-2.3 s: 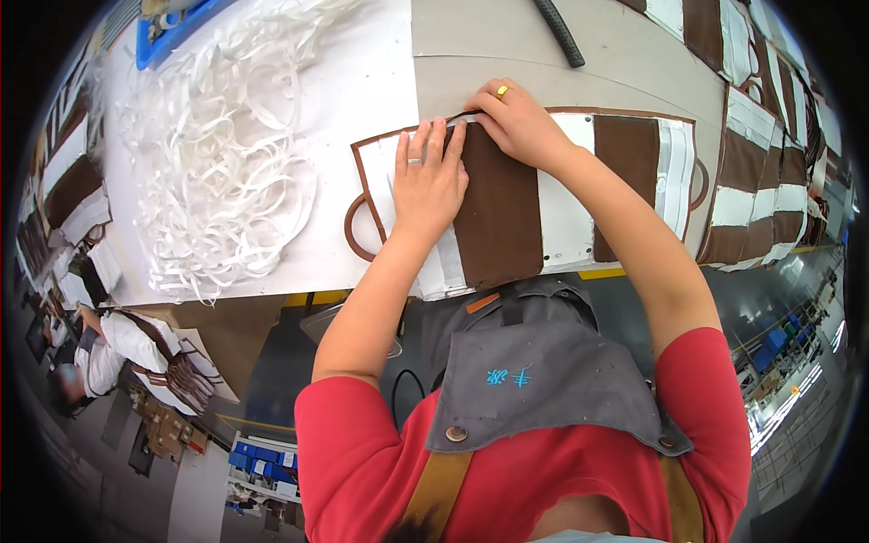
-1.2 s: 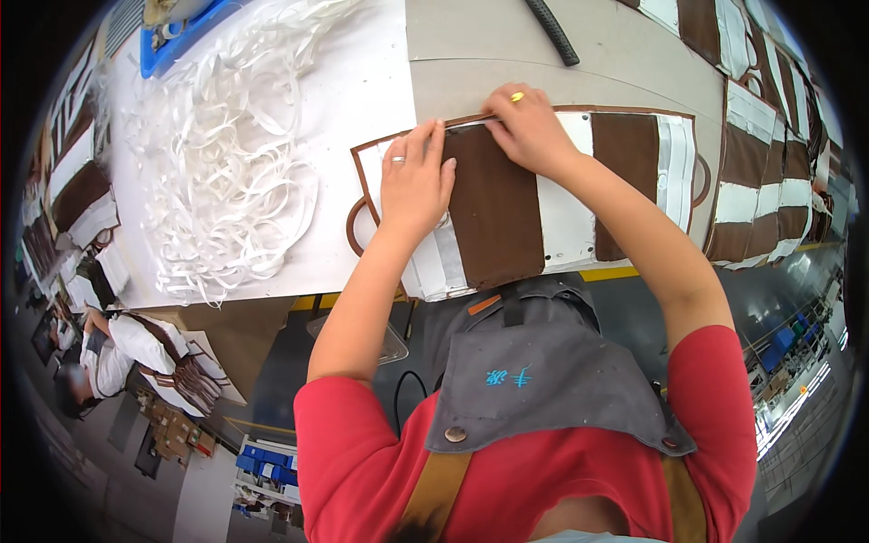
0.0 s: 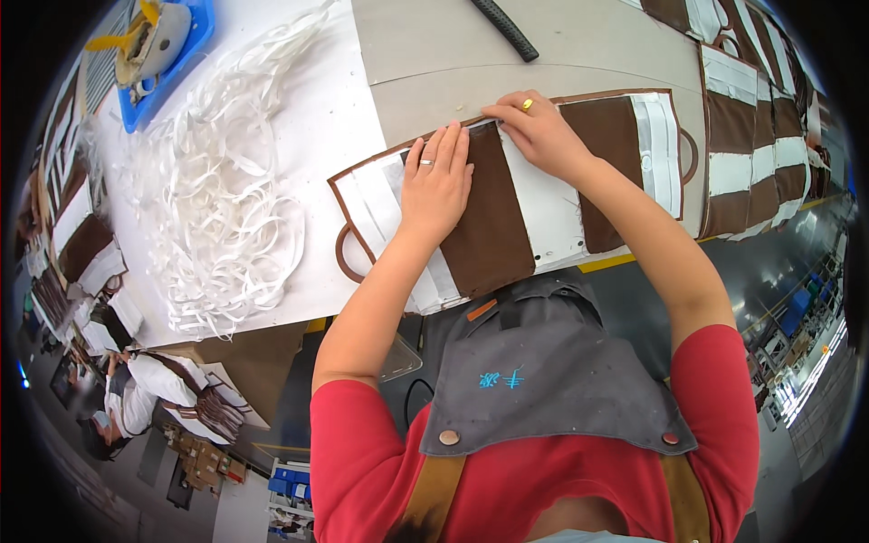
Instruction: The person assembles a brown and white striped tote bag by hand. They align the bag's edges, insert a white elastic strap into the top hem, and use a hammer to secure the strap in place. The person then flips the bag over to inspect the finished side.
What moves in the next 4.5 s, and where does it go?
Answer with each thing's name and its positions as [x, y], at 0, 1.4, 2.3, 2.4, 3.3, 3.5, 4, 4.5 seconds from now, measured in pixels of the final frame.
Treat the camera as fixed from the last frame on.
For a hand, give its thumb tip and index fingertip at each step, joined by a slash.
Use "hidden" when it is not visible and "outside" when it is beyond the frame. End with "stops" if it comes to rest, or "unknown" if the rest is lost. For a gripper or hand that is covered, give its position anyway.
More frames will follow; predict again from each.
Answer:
mallet with black handle: [494, 14] [558, 124] [573, 162] [619, 156] [615, 133] [624, 125] [669, 145] [675, 133]
left hand: [468, 167]/[463, 131] [474, 154]/[468, 133] [470, 151]/[464, 124] [473, 153]/[469, 120] [522, 146]/[529, 113] [517, 149]/[525, 117] [561, 143]/[575, 114] [597, 134]/[604, 104]
right hand: [508, 124]/[491, 111] [575, 173]/[564, 132] [590, 188]/[587, 150] [618, 186]/[624, 151] [613, 158]/[615, 119] [622, 155]/[623, 115] [663, 162]/[671, 130] [671, 153]/[676, 120]

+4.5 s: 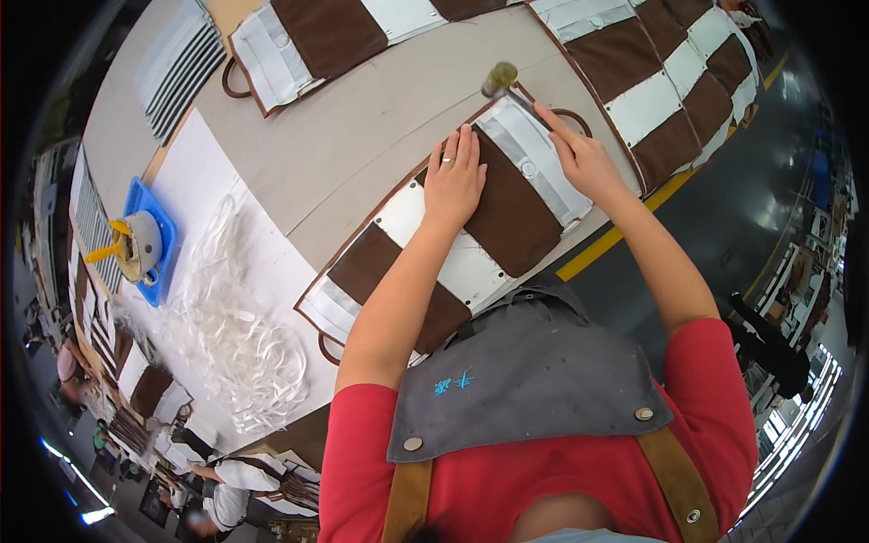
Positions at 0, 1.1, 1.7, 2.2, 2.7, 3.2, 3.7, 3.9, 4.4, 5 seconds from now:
brown tote bag panel with white-striped inner side: [449, 252] [446, 241] [447, 245] [452, 238] [442, 246] [435, 239] [438, 242] [440, 241] [451, 230] [428, 252]
mallet with black handle: [543, 121] [530, 129] [490, 174] [433, 103] [419, 104] stops
left hand: [483, 165]/[473, 134] [470, 184]/[458, 154] [373, 308]/[366, 295] [332, 310]/[308, 305] [313, 304]/[317, 298] [307, 296]/[288, 292] [348, 275]/[323, 262] [347, 271]/[322, 260] [320, 299]/[296, 298] [272, 329]/[271, 318]
right hand: [552, 141]/[537, 108] [541, 157]/[520, 127] [495, 194]/[472, 168] [422, 132]/[403, 118] [337, 246]/[338, 242] [370, 195]/[359, 190] [341, 244]/[322, 250] [349, 244]/[327, 252] [466, 133]/[449, 124] [425, 165]/[418, 153]

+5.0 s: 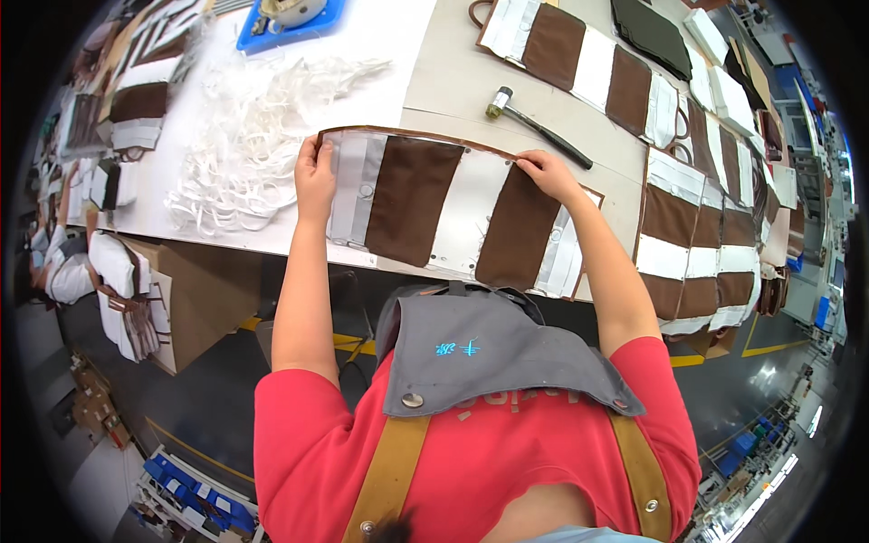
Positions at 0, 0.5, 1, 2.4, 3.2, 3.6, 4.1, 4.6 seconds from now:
brown tote bag panel with white-striped inner side: [468, 213] [540, 125] [499, 186] [388, 208] [399, 212] [406, 222] [466, 230] [453, 231]
left hand: [325, 142]/[330, 137] [317, 61]/[317, 47] [386, 206]/[383, 196] [324, 229]/[318, 221] [341, 290]/[338, 286] [294, 252]/[295, 246] [383, 190]/[386, 173] [435, 205]/[428, 176]
right hand: [519, 164]/[517, 156] [616, 200]/[620, 185] [527, 261]/[522, 252] [464, 325]/[463, 326] [430, 92]/[440, 83] [547, 149]/[554, 157] [553, 194]/[552, 191] [443, 179]/[439, 173]

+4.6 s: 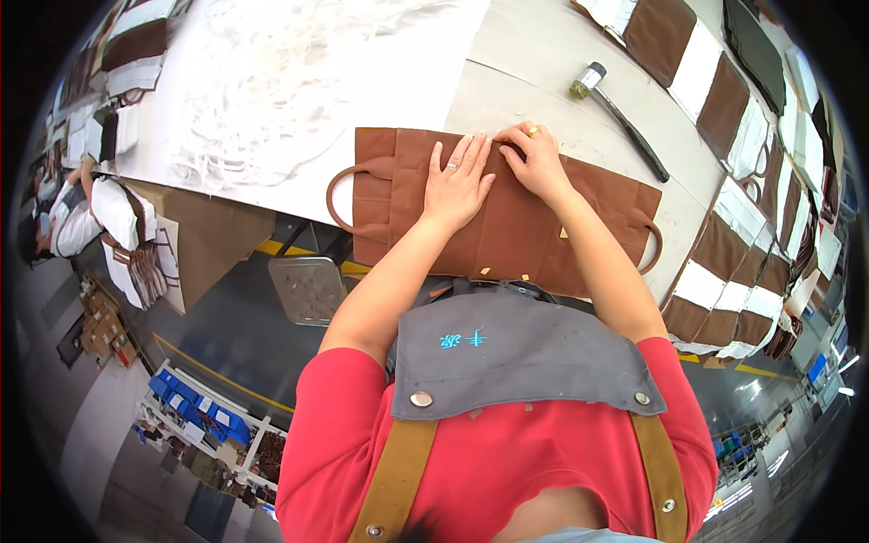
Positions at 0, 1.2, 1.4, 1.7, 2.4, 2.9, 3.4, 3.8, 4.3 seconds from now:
brown tote bag panel with white-striped inner side: [505, 213] [520, 216] stops
left hand: [490, 177]/[487, 141] [474, 143]/[472, 140] [491, 150]/[492, 144] [497, 151]/[495, 150] [409, 121]/[394, 133] [379, 137]/[378, 134] [376, 130]/[380, 121] [403, 125]/[397, 117] [410, 131]/[405, 126]
right hand: [504, 149]/[501, 141] [523, 152]/[513, 145] [519, 152]/[511, 144] [512, 158]/[511, 153] [613, 167]/[614, 169] [623, 170]/[625, 173] [625, 172]/[628, 175] [627, 173]/[628, 169] [447, 135]/[442, 125]

